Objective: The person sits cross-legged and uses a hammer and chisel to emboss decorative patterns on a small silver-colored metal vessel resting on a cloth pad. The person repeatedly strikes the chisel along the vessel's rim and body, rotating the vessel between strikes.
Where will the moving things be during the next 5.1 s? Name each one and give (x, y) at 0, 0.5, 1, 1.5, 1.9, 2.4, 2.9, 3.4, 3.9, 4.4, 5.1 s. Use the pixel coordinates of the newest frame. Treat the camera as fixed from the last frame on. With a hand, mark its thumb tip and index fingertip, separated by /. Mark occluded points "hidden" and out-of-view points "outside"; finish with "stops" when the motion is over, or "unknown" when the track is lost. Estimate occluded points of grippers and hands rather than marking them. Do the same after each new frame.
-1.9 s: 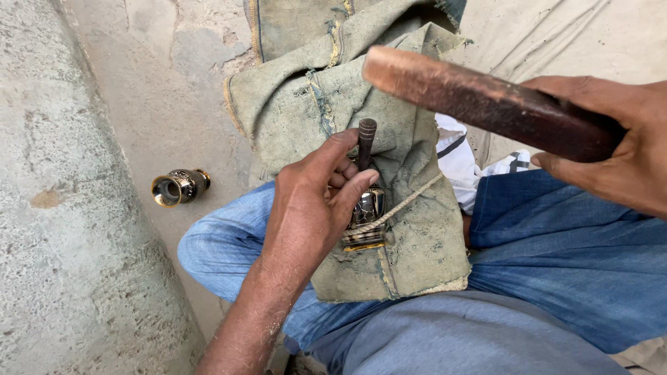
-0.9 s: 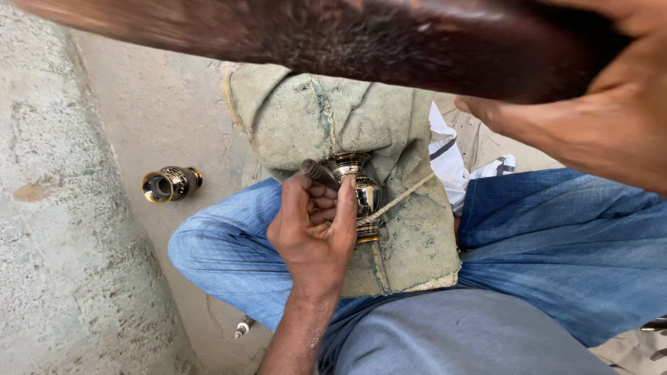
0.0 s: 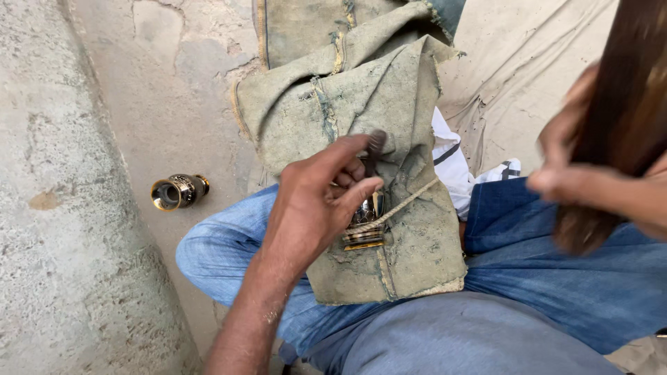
dark metal chisel: (372, 155) (388, 154) (377, 147) (387, 173) (311, 255) (294, 252) (314, 275) (292, 245) (328, 139) (393, 135) (392, 139)
flat wooden mallet stick: (620, 109) (565, 146) (554, 153) (523, 251) (475, 313) (470, 306) (470, 306) (470, 306) (475, 266) (494, 187) (508, 196)
shiny silver vase with brass rim: (364, 206) (364, 206) (364, 206) (364, 206) (364, 206) (347, 202) stops
left hand: (379, 188)/(368, 141) (382, 183)/(390, 140) (377, 181)/(376, 142) (376, 202)/(385, 161) (347, 283)/(316, 226) (332, 265)/(296, 221) (335, 264)/(327, 247) (312, 261)/(307, 237) (341, 172)/(338, 142) (382, 162)/(398, 120) (378, 166)/(390, 129)
right hand: (532, 181)/(540, 146) (509, 213)/(525, 171) (527, 215)/(536, 175) (495, 295)/(516, 271) (438, 309)/(435, 268) (372, 247)/(361, 192) (390, 227)/(373, 182) (392, 219)/(383, 185) (470, 294)/(480, 269) (475, 241)/(482, 197) (503, 242)/(504, 208)

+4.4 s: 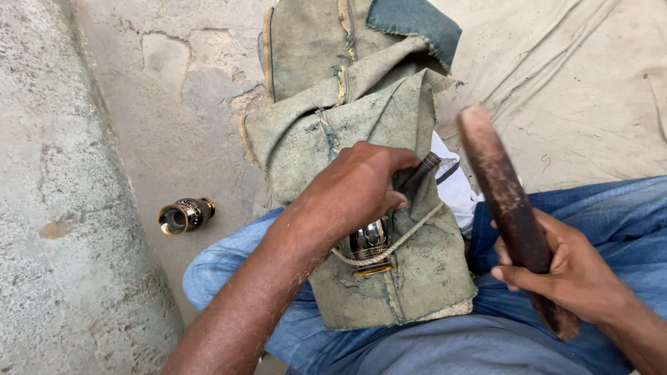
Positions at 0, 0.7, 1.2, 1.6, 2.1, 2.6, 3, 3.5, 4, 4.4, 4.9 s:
dark metal chisel: (416, 177) (415, 182) (427, 207) (427, 226) (401, 185) (402, 186) (366, 183) (351, 194) (380, 191) (402, 219) (395, 244)
flat wooden mallet stick: (516, 222) (530, 229) (519, 222) (490, 232) (544, 185) (540, 163) (469, 134) (457, 105) (512, 166) (507, 235) (541, 261)
left hand: (406, 204)/(420, 162) (402, 208)/(413, 171) (403, 214)/(434, 195) (411, 233)/(442, 214) (398, 217)/(404, 176) (395, 216)/(404, 181) (377, 210)/(361, 179) (369, 216)/(350, 194) (385, 224)/(380, 183) (391, 243)/(411, 208) (375, 255)/(399, 236)
right hand: (498, 275)/(502, 230) (527, 276)/(525, 240) (497, 279)/(507, 251) (471, 285)/(485, 266) (500, 252)/(511, 214) (523, 236)/(525, 189) (525, 171)/(484, 111) (504, 145)/(478, 100) (538, 223)/(541, 192) (506, 290)/(517, 258) (475, 282)/(497, 272)

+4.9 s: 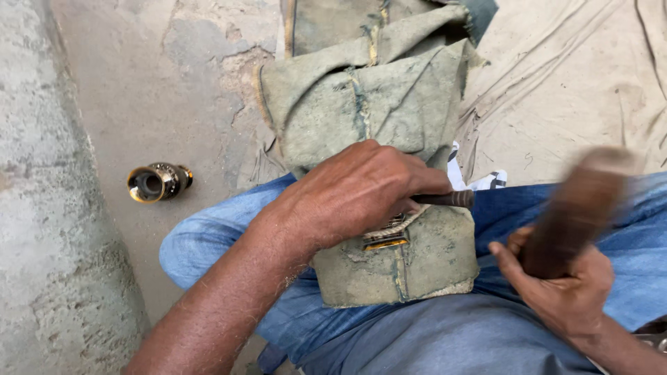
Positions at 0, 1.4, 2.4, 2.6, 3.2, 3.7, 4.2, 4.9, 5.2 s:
dark metal chisel: (440, 199) (362, 147) (372, 159) (394, 156) (429, 174) (417, 178) (352, 163) (339, 187) (351, 198)
flat wooden mallet stick: (568, 224) (464, 81) (453, 40) (490, 79) (523, 182) (554, 191) (485, 46) (385, 102) (421, 108)
left hand: (416, 210)/(444, 192) (379, 170)/(363, 141) (395, 181)/(377, 159) (407, 184)/(392, 152) (422, 205)/(427, 167) (413, 205)/(421, 169) (370, 186)/(353, 155) (365, 191)/(341, 193) (371, 197)/(348, 203)
right hand: (493, 248)/(516, 238) (512, 98)/(466, 41) (546, 95)/(497, 51) (559, 131)/(515, 72) (535, 234)/(539, 179) (501, 242)/(526, 208) (514, 122)/(496, 47) (460, 84)/(389, 61) (526, 105)/(470, 66)

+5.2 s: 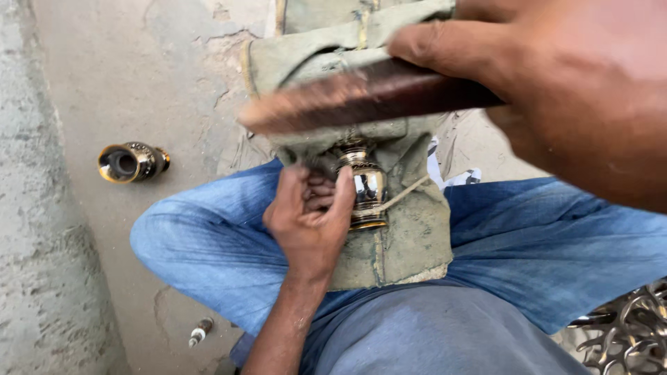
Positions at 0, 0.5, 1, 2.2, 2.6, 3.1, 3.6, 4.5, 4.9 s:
dark metal chisel: (325, 170) (236, 196) (242, 193) (245, 174) (249, 167) (281, 180) (314, 164) (343, 149) (369, 134)
flat wooden mallet stick: (396, 92) (481, 105) (467, 124) (467, 124) (467, 124) (457, 113) (546, 28) (408, 91) (473, 101)
left hand: (344, 170)/(322, 174) (253, 188)/(239, 197) (258, 190)/(244, 194) (262, 170)/(248, 173) (264, 164)/(251, 166) (298, 189)/(287, 174) (340, 163)/(324, 164) (364, 164)/(341, 139) (377, 163)/(364, 128)
right hand: (485, 81)/(437, 41) (490, 136)/(498, 105) (420, 199)/(420, 182) (387, 131)/(389, 123) (370, 136)/(369, 130) (445, 126)/(470, 114) (490, 67)/(510, 17) (486, 77)/(440, 48) (516, 124)/(507, 99)

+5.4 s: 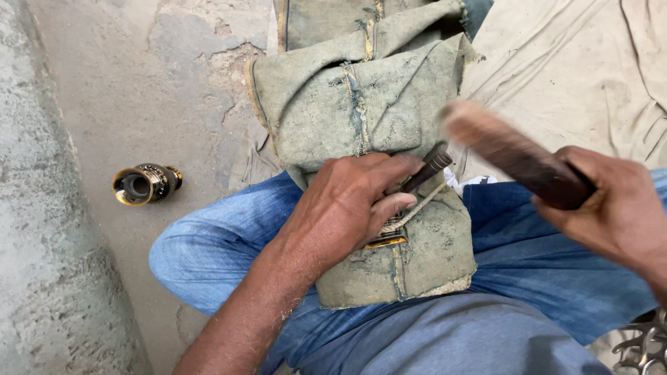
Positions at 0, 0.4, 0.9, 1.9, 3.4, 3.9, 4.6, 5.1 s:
dark metal chisel: (423, 175) (429, 212) (446, 198) (385, 175) (406, 174) (445, 176) (374, 235) (363, 227)
flat wooden mallet stick: (526, 161) (509, 220) (563, 209) (617, 137) (600, 125) (523, 173) (482, 198) (483, 194)
left hand: (414, 204)/(419, 164) (419, 229)/(440, 199) (427, 224)/(458, 185) (401, 199)/(381, 172) (421, 195)/(405, 168) (442, 202)/(440, 168) (385, 264)/(371, 228) (377, 252)/(362, 215)
right hand: (538, 203)/(549, 189) (517, 229)/(523, 209) (502, 267)/(509, 241) (528, 202)/(544, 166) (539, 189)/(554, 172) (537, 219)/(541, 193) (461, 228)/(443, 174) (465, 242)/(449, 192)

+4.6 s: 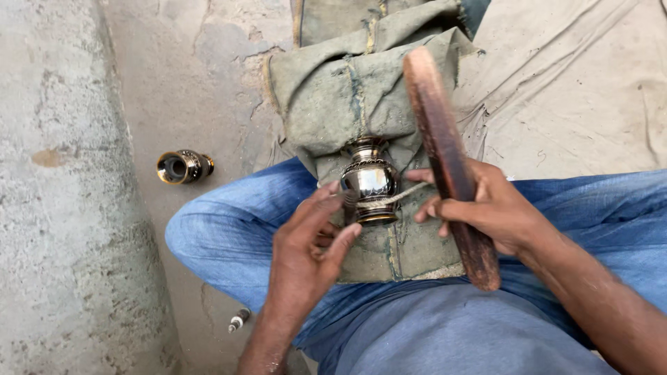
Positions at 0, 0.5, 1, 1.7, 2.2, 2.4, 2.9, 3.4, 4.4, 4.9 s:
dark metal chisel: (349, 202) (340, 195) (379, 148) (340, 144) (359, 142) (380, 137) (399, 133) (422, 145) (336, 156) (338, 160)
flat wooden mallet stick: (451, 172) (457, 169) (556, 123) (487, 68) (460, 57) (497, 89) (584, 143) (540, 154) (582, 45) (373, 59)
left hand: (358, 230)/(347, 196) (351, 219)/(340, 185) (381, 173)/(377, 127) (364, 160)/(343, 140) (377, 162)/(354, 136) (388, 162)/(372, 126) (398, 161)/(399, 115) (406, 169)/(426, 136) (360, 158)/(339, 153) (364, 160)/(339, 158)
right hand: (438, 205)/(427, 156) (443, 220)/(433, 173) (524, 196)/(535, 158) (529, 117)/(509, 59) (502, 87)/(464, 37) (526, 132)/(503, 75) (523, 179)/(551, 143) (506, 200)/(524, 175) (528, 116)/(537, 84) (452, 69)/(406, 9)

